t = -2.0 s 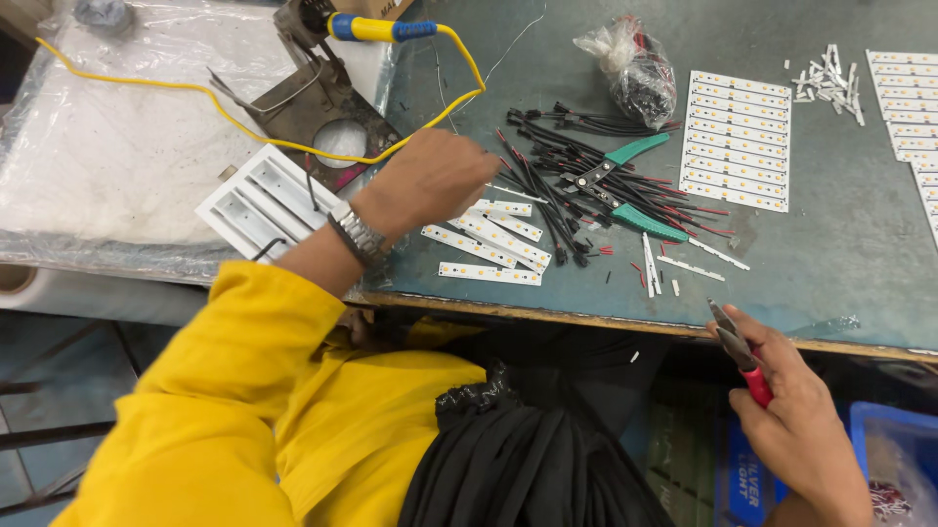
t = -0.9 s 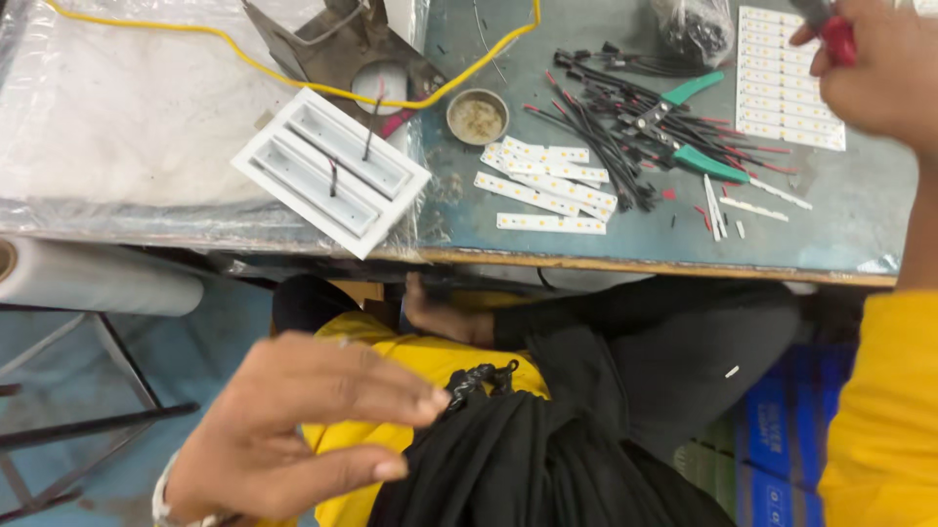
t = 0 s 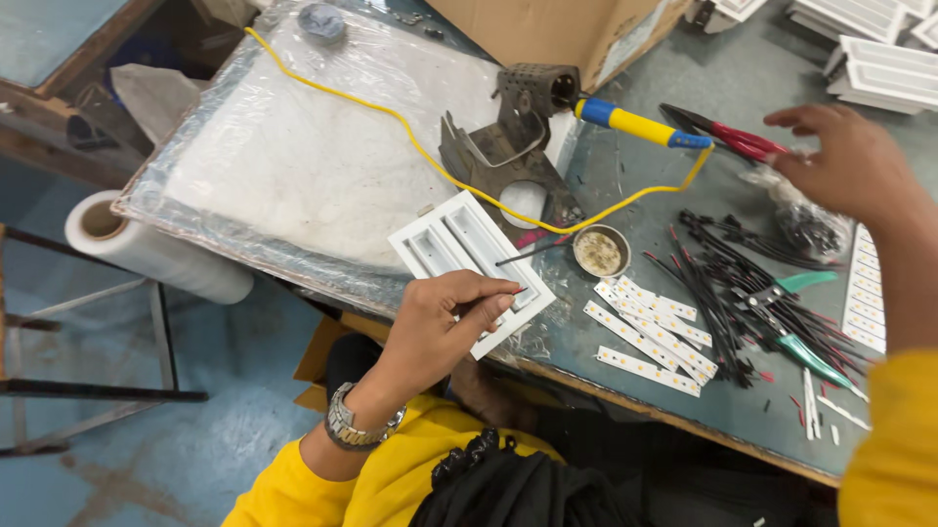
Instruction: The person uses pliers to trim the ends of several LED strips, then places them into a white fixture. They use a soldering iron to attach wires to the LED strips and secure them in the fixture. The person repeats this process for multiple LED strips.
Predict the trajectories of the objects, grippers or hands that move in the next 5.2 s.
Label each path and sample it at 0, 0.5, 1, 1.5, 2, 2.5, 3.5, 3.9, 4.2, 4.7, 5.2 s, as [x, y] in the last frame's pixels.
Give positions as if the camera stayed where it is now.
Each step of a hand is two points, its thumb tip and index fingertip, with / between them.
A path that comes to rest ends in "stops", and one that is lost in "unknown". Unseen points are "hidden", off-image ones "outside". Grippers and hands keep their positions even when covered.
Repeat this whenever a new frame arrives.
round metal flux tin: [601, 252] [601, 252] [587, 255] [569, 320] [557, 326] [556, 326] [553, 326] [551, 325] [550, 325] [556, 321] [619, 263]
black two-core lead wire: [476, 303] [495, 328] [491, 329] [484, 327] [496, 330] [500, 326] [495, 323] [495, 323] [495, 323] [496, 322] [485, 309]
left hand: [503, 301]/[513, 287] [516, 331]/[514, 328] [503, 334]/[501, 326] [492, 315]/[488, 313] [510, 319]/[498, 319] [515, 318]/[501, 317] [514, 314]/[501, 311] [513, 309]/[502, 308] [513, 309]/[502, 308] [516, 313]/[509, 307] [498, 309]/[502, 299]
right hand: [762, 160]/[768, 116] [656, 382]/[652, 359] [573, 293]/[611, 226] [547, 361]/[616, 268] [539, 368]/[601, 287] [540, 369]/[603, 287] [539, 372]/[599, 292] [537, 372]/[602, 287] [534, 370]/[601, 286] [541, 370]/[611, 283] [600, 295]/[659, 205]

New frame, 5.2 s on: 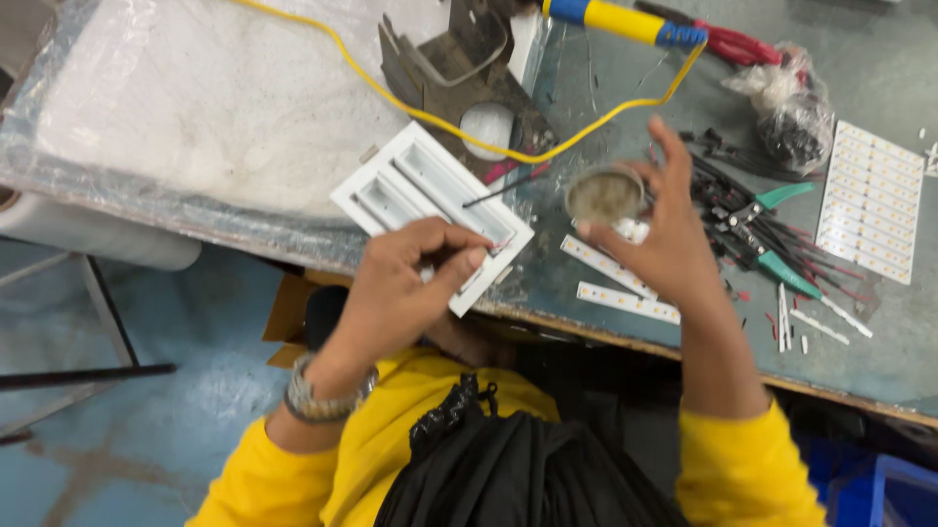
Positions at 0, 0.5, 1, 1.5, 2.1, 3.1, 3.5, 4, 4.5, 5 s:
round metal flux tin: [605, 199] [579, 163] stops
white two-slot light fixture: [432, 214] [445, 231] [441, 243] [452, 275] [443, 255] [466, 263] [459, 260] [469, 254] stops
black two-core lead wire: [462, 258] [444, 194] [483, 227] [492, 242] [462, 251] [465, 248] [466, 270] [470, 270] [479, 272] [466, 285]
white LED strip: [630, 303] [630, 303] [630, 303] [630, 303] [603, 323] [641, 335] [519, 282] [513, 273] [561, 277] [505, 296]
left hand: [479, 261]/[481, 249] [453, 194]/[447, 199] [487, 234]/[480, 240] [489, 255]/[483, 258] [463, 263]/[451, 263] [457, 259]/[468, 248] [463, 281]/[471, 269] [468, 276]/[468, 266] [482, 280]/[484, 267] [469, 292]/[469, 281]
right hand: [584, 235]/[649, 131] [559, 242]/[588, 159] [520, 295]/[510, 193] [627, 297]/[631, 280] [626, 362]/[634, 323] [690, 323]/[666, 309] [527, 264]/[517, 261] [544, 324]/[569, 286] [614, 312]/[622, 295] [560, 299]/[553, 281]

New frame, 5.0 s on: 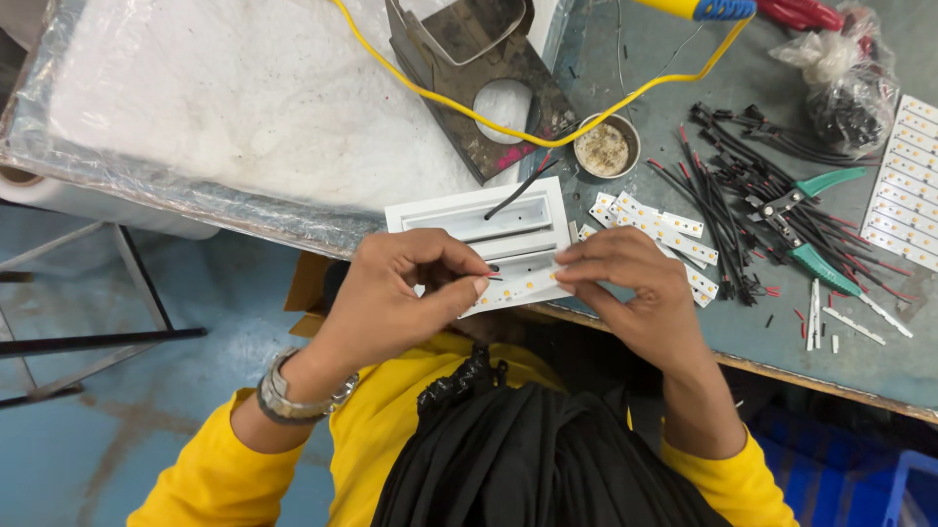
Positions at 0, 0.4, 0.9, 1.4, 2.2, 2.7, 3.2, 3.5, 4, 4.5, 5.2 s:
white two-slot light fixture: [479, 246] [479, 246] [479, 246] [479, 246] [479, 246] [479, 246] [479, 246] [479, 246] [479, 246] [491, 244] [491, 263]
black two-core lead wire: [476, 277] [488, 269] [493, 266] [505, 253] [495, 255] [492, 258] [490, 251] [493, 252] [491, 253] [500, 250] [500, 273]
white LED strip: [516, 287] [521, 273] [520, 273] [526, 272] [525, 268] [530, 266] [530, 266] [530, 266] [531, 267] [530, 270] [528, 281]
yellow and blue soldering iron: [671, 4] [671, 4] [671, 4] [671, 4] [671, 4] outside [891, 95] [916, 200] [643, 261] [671, 241] [649, 297]
left hand: [480, 284]/[479, 272] [501, 299]/[493, 292] [502, 304]/[501, 295] [503, 289]/[504, 280] [494, 292]/[489, 284] [490, 294]/[485, 289] [478, 295]/[476, 282] [488, 295]/[484, 281] [478, 286]/[475, 273] [478, 258]/[477, 247] [485, 283]/[479, 278]
right hand: [573, 289]/[566, 272] [568, 276]/[562, 256] [567, 280]/[565, 263] [568, 281]/[563, 264] [573, 275]/[575, 257] outside outside/[890, 132] [922, 280]/[875, 244] [581, 288]/[621, 272] [600, 279]/[648, 238] [572, 296]/[631, 273]

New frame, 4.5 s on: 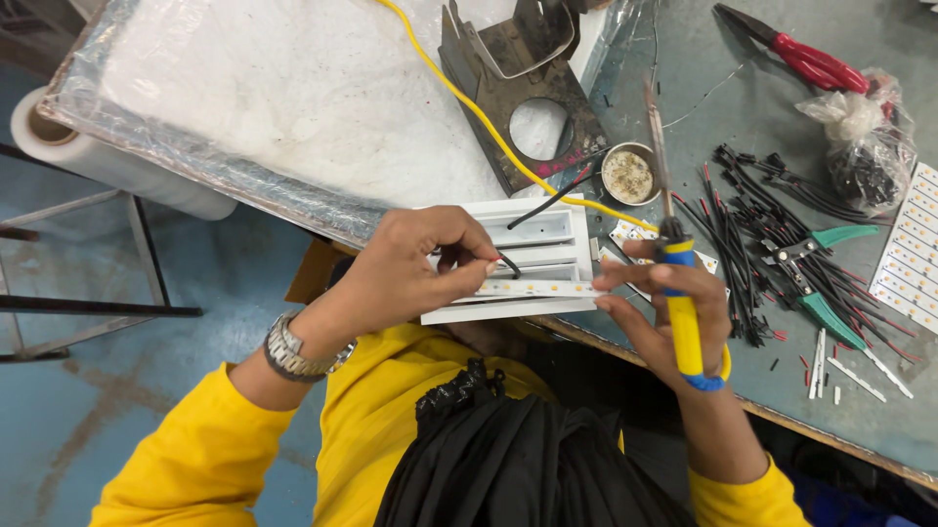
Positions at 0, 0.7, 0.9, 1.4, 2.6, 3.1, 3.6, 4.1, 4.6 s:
white two-slot light fixture: [498, 258] [496, 276] [495, 284] [490, 284] [486, 263] stops
black two-core lead wire: [507, 263] [505, 286] [500, 298] [496, 300] [494, 275] [504, 269] stops
white LED strip: [533, 288] [530, 298] [528, 305] [524, 312] [521, 299] [529, 296] stops
yellow and blue soldering iron: [679, 275] [651, 314] [642, 322] [627, 328] [619, 307] [808, 368] [805, 368] [725, 378] [702, 383]
left hand: [485, 268]/[485, 258] [489, 294]/[483, 289] [483, 318]/[480, 311] [477, 318]/[474, 308] [481, 312]/[482, 302] [491, 307]/[494, 294] [494, 304]/[498, 290] [484, 310]/[480, 298] [481, 312]/[481, 299]
right hand: [602, 305]/[655, 270] [572, 319]/[635, 303] [570, 320]/[624, 300] [564, 330]/[605, 311] [559, 315]/[595, 298] [810, 411]/[836, 361] [849, 383]/[807, 373] [712, 389]/[697, 353] [676, 386]/[670, 351]

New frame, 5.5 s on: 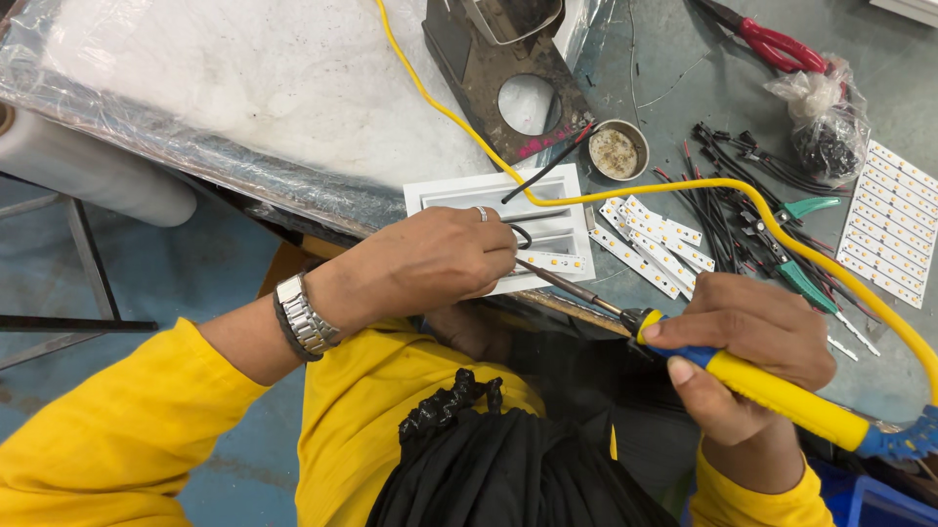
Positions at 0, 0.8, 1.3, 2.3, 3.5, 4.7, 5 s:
white two-slot light fixture: [498, 230] [498, 230] [498, 230] [498, 230] [519, 233] [588, 220] [597, 209]
black two-core lead wire: [522, 231] [523, 230] [524, 229] [528, 234] [530, 244] [548, 236] [550, 233]
white LED strip: [539, 261] [539, 261] [539, 261] [539, 261] [564, 257] [576, 243] [578, 239]
yellow and blue soldering iron: [711, 359] [717, 361] [706, 362] [864, 325] [857, 319] [853, 353] [795, 339]
left hand: [476, 304]/[481, 274] [474, 322]/[484, 274] [481, 283]/[487, 270] [491, 280]/[492, 268] [517, 298]/[516, 291] [546, 282]/[533, 274] [545, 284]/[534, 275]
right hand: [674, 355]/[668, 319] [679, 358]/[673, 324] [666, 365]/[657, 330] [917, 362]/[864, 306] [895, 328]/[846, 311] [854, 368]/[844, 333] [782, 345]/[779, 316]

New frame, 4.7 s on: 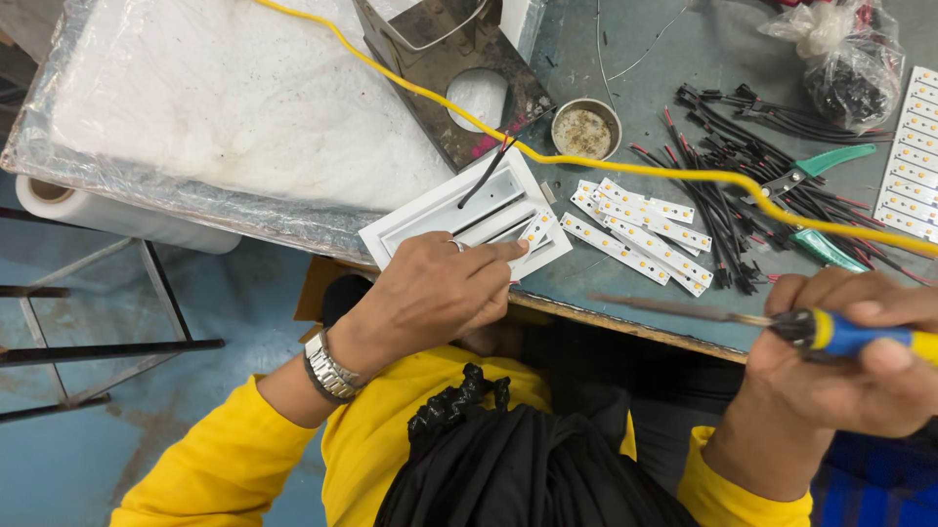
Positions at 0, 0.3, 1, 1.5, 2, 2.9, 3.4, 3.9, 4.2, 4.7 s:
yellow and blue soldering iron: [857, 337] [776, 327] [726, 310] [749, 301] [725, 301] [777, 338] [745, 333] [766, 330] [725, 313] [717, 307]
left hand: [502, 284]/[486, 277] [502, 286]/[486, 279] [500, 285]/[488, 277] [503, 285]/[489, 279] [502, 287]/[492, 276] [485, 295]/[477, 282] stops
right hand: [857, 356]/[848, 313] [760, 335]/[758, 302] [687, 316]/[681, 284] [711, 308]/[702, 277] [684, 306]/[677, 274] [741, 334]/[737, 316] [708, 329]/[708, 305] [742, 334]/[727, 306] [691, 316]/[691, 291] [683, 310]/[696, 287]

